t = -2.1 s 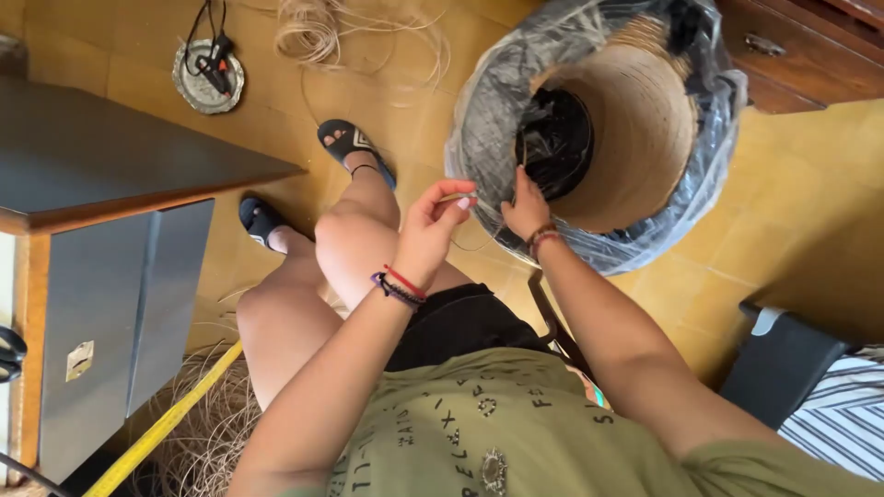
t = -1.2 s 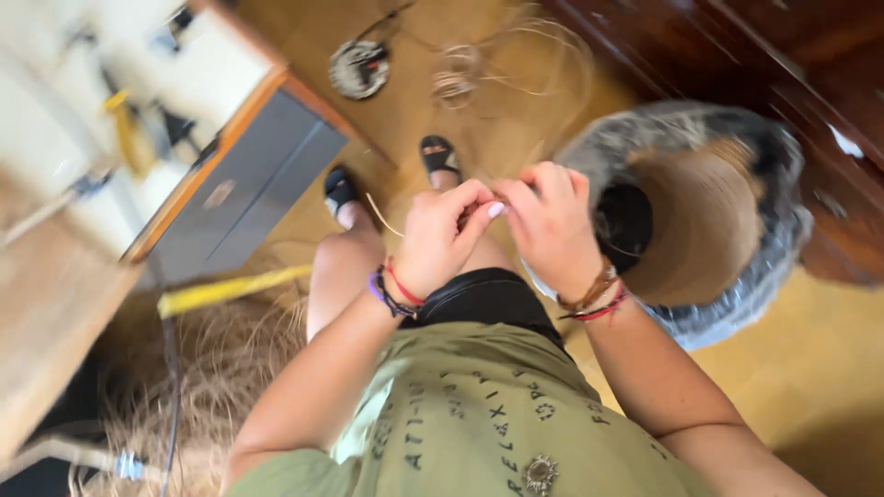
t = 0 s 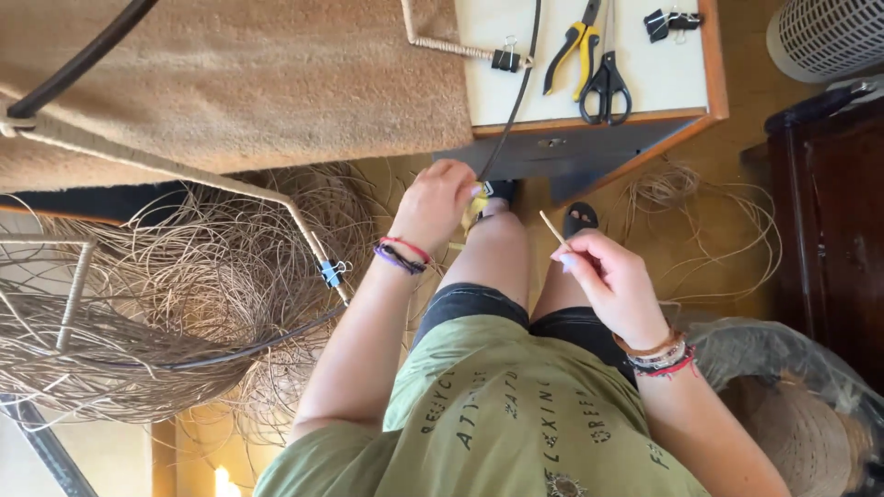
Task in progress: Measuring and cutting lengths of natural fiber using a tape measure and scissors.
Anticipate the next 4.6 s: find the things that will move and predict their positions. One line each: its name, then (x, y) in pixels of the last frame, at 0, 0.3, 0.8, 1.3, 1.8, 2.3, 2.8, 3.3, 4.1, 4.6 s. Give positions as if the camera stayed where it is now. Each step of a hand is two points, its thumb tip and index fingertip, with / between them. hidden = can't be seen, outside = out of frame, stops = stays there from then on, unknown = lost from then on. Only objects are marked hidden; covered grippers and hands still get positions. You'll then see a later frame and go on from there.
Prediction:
yellow tape measure: (477, 206) (469, 216) (574, 235) (603, 268) (587, 289) (580, 284) (569, 263) (509, 267) (541, 269) (576, 249)
long tan fiber strand: (555, 232) (580, 205) (624, 212) (627, 223) (640, 233) (592, 278) (569, 252) (494, 257) (536, 266) (568, 247)
left hand: (471, 189)/(472, 183) (558, 273)/(558, 268) (590, 301)/(580, 292) (593, 294)/(581, 285) (565, 289)/(549, 279) (577, 283)/(572, 249) (530, 208)/(533, 205) (403, 165)/(368, 108) (458, 193)/(467, 149) (471, 193)/(462, 191)
right hand: (566, 254)/(559, 259) (590, 233)/(571, 239) (638, 237)/(624, 233) (633, 250)/(617, 243) (639, 259)/(633, 247) (607, 297)/(599, 291) (595, 283)/(588, 261) (582, 290)/(568, 292) (631, 298)/(615, 297) (680, 296)/(663, 296)

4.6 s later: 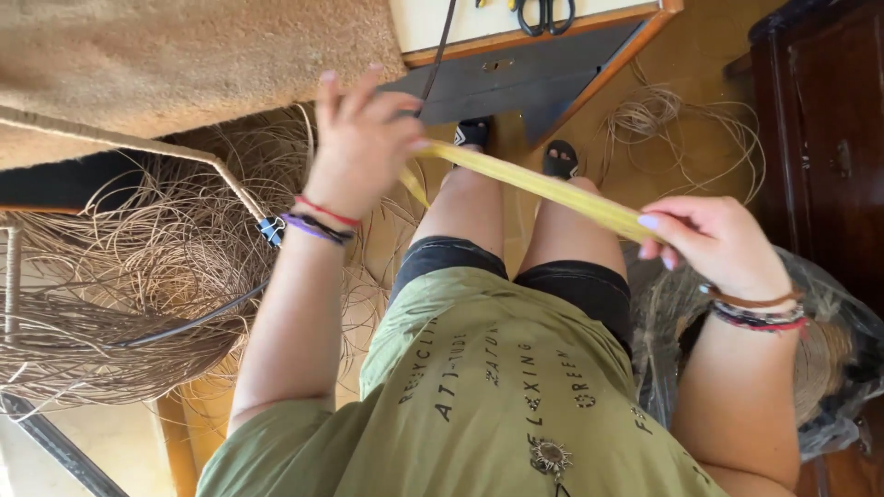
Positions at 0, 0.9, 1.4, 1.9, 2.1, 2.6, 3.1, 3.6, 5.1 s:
yellow tape measure: (532, 182) (573, 209) (564, 204) (544, 196) (446, 159) (426, 158) stops
long tan fiber strand: (532, 185) (563, 212) (555, 207) (540, 199) (403, 139) (577, 222) (528, 166) (586, 211) (457, 214)
left hand: (424, 136)/(414, 135) (474, 181)/(478, 175) (459, 174)/(456, 174) (483, 168)/(496, 152) (553, 191)/(560, 184) (575, 203)/(584, 203) (406, 96)/(402, 103) (527, 205)/(544, 194) (572, 237)/(560, 233)
right hand: (652, 225)/(636, 228) (660, 228)/(640, 224) (659, 231)/(646, 224) (597, 207)/(585, 201) (585, 199)/(580, 187) (593, 202)/(564, 222) (654, 249)/(641, 239) (656, 248)/(651, 235) (636, 251)/(632, 242)

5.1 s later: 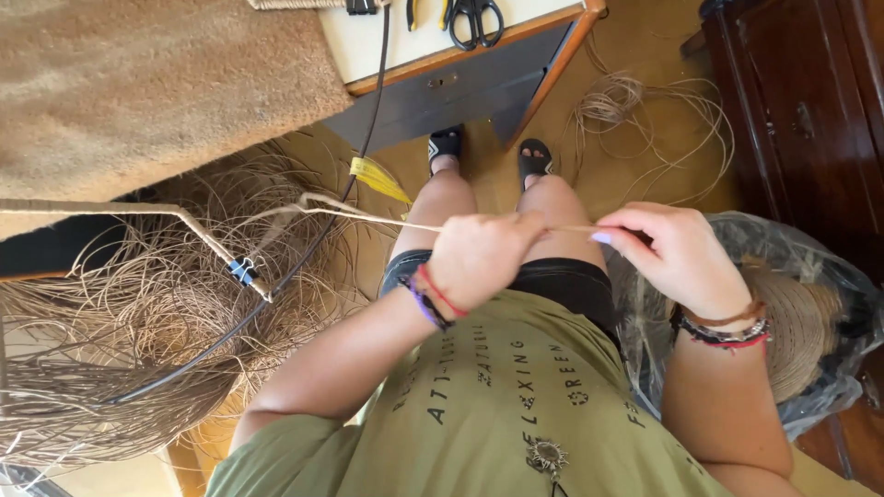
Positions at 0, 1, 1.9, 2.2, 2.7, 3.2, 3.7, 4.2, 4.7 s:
long tan fiber strand: (428, 226) (420, 265) (491, 196) (480, 183) (509, 204) (385, 277) (505, 223) (554, 208) (565, 206)
left hand: (541, 233)/(530, 231) (552, 206)/(574, 193) (322, 108)/(344, 131) (308, 113)/(219, 85) (451, 203)/(456, 199) (558, 244)/(549, 206) (412, 234)/(402, 243) (520, 228)/(522, 231) (570, 231)/(585, 245)
right hand: (606, 238)/(601, 230) (568, 202)/(563, 153) (600, 238)/(592, 255) (622, 242)/(614, 253) (622, 230)/(613, 239) (567, 245)/(569, 238) (630, 218)/(630, 224) (623, 211)/(622, 205) (580, 189)/(548, 184)

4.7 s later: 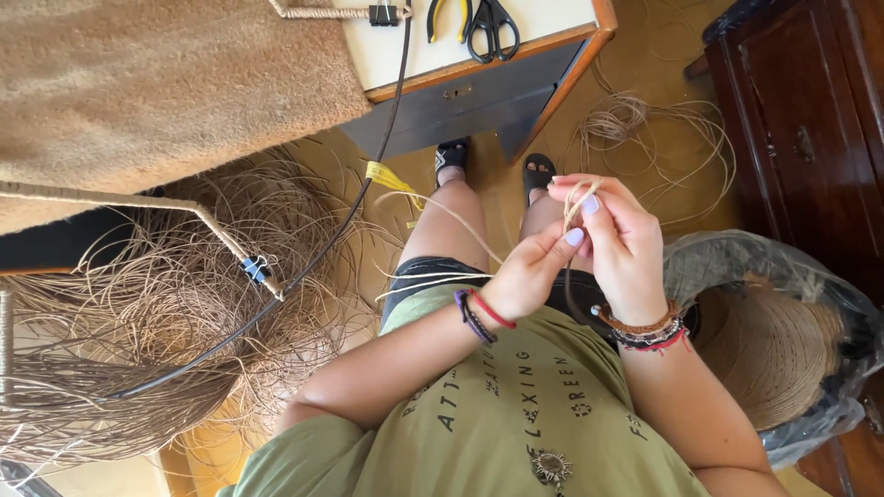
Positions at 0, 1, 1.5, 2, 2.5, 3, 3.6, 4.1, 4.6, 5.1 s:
long tan fiber strand: (572, 210) (440, 226) (517, 194) (525, 202) (422, 238) (442, 267) (487, 196) (419, 265) (493, 167) (508, 210)
left hand: (576, 235)/(590, 250) (585, 266)/(614, 201) (473, 193)/(477, 139) (426, 189)/(420, 186) (554, 224)/(566, 204) (578, 194)/(590, 230) (159, 128)/(207, 143) (588, 273)/(602, 199) (411, 161)/(419, 123) (457, 209)/(457, 196)
right hand: (587, 194)/(555, 188) (605, 262)/(600, 260) (622, 241)/(626, 245) (667, 253)/(664, 257) (623, 222)/(625, 208) (572, 222)/(554, 173) (701, 252)/(704, 278) (596, 264)/(594, 262) (607, 229)/(616, 242) (612, 232)/(623, 236)

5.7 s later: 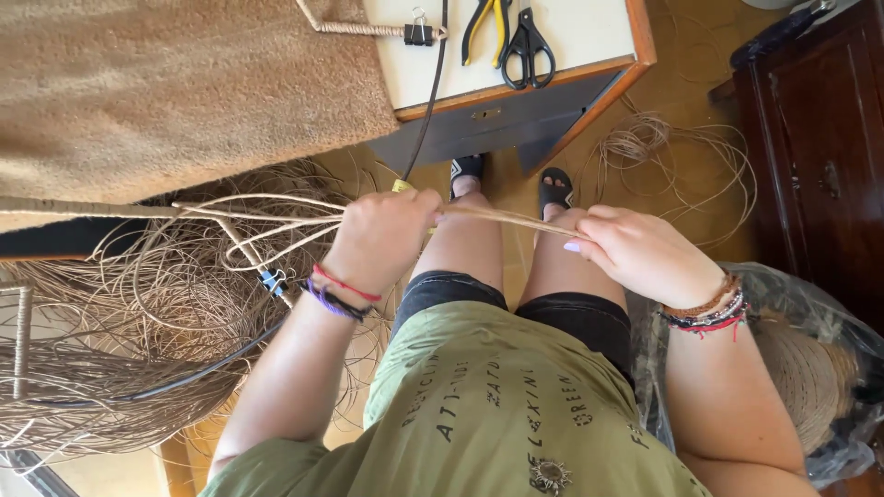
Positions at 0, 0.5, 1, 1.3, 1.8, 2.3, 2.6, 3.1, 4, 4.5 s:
long tan fiber strand: (483, 215) (381, 242) (369, 241) (367, 240) (369, 242) (375, 246) (393, 252) (389, 270) (390, 236) (393, 246)
black-handled scissors: (526, 40) (526, 40) (539, 44) (554, 64) (616, 251) (619, 273) (581, 255) (576, 273) (580, 66) (562, 40)
left hand: (436, 212)/(425, 214) (510, 203)/(492, 209) (480, 184)/(476, 185) (478, 180)/(471, 185) (488, 202)/(484, 205) (493, 222)/(493, 222) (509, 250)/(507, 249) (550, 266)/(549, 285) (547, 223)/(553, 227) (552, 213)/(560, 209)
right hand: (570, 243)/(595, 251) (574, 190)/(563, 168) (532, 98)/(559, 44) (561, 112)/(586, 90) (620, 298)/(600, 252) (611, 318)/(588, 280) (565, 298)/(562, 255) (556, 315)/(550, 294) (586, 99)/(599, 76) (604, 233)/(584, 243)

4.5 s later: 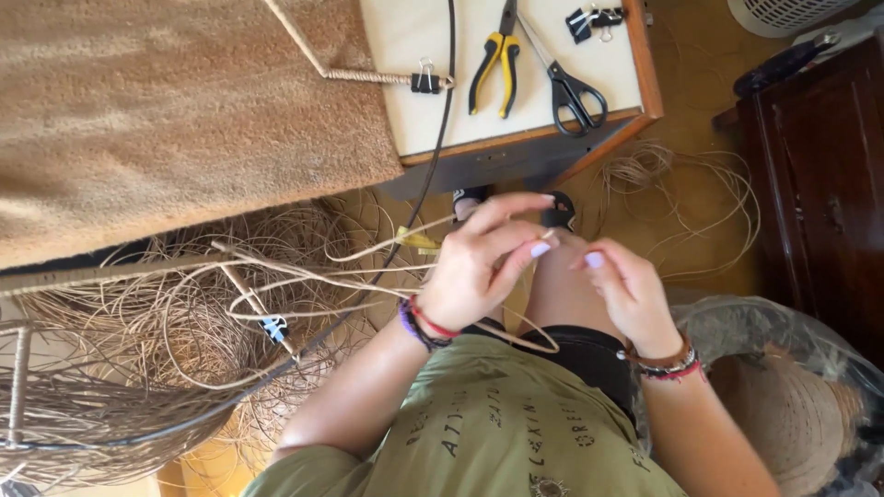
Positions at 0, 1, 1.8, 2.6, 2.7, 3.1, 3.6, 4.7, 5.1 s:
long tan fiber strand: (387, 279) (413, 312) (365, 262) (363, 211) (424, 213) (474, 234) (558, 263) (561, 275) (520, 248)
left hand: (543, 246)/(551, 242) (563, 262)/(571, 246) (350, 308)/(353, 273) (457, 253)/(467, 244) (505, 274)/(521, 251) (594, 281)/(598, 280) (553, 253)/(552, 235) (536, 244)/(538, 234) (388, 190)/(390, 183)
right hand: (596, 259)/(577, 268) (571, 288)/(548, 291) (531, 277)/(520, 278) (567, 265)/(556, 263) (594, 267)/(584, 261) (607, 289)/(596, 297) (601, 309)/(596, 327) (598, 314)/(585, 321) (683, 320)/(670, 316)

